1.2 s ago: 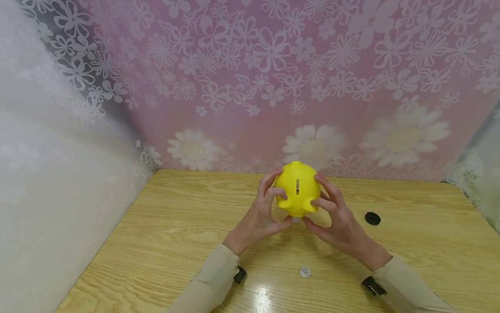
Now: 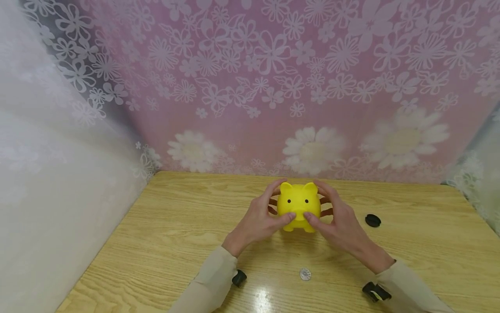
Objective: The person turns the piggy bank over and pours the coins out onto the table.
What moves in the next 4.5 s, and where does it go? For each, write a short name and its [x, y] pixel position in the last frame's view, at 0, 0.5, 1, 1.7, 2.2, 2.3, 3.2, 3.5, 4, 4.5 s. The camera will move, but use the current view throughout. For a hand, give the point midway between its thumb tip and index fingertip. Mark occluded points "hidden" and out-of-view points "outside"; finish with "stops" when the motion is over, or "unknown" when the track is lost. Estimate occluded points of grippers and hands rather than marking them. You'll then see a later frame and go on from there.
yellow piggy bank: [298, 206] [299, 210] [299, 220] [299, 227] [298, 221] [298, 213] [296, 187] [297, 189] [297, 189] [298, 192]
left hand: [296, 197] [296, 195] [295, 195] [294, 201] [293, 196] [294, 194] [294, 206] stops

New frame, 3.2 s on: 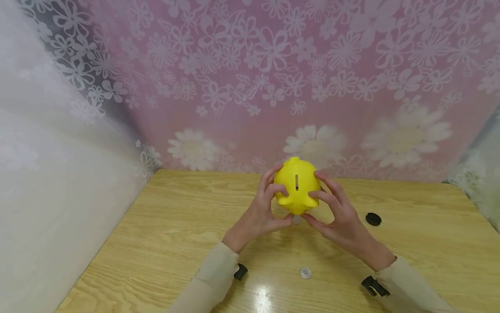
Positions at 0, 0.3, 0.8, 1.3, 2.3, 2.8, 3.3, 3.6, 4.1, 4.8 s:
yellow piggy bank: [297, 186] [297, 187] [298, 188] [299, 191] [300, 213] [303, 187] [301, 192] [302, 201] [311, 217] [367, 197]
left hand: [295, 205] [295, 207] [295, 207] [296, 207] [295, 193] [297, 200] [296, 203] [297, 207] [308, 222] [272, 213]
right hand: [312, 207] [313, 207] [314, 207] [314, 207] [314, 194] [319, 202] [317, 206] [312, 207] [318, 222] [373, 201]

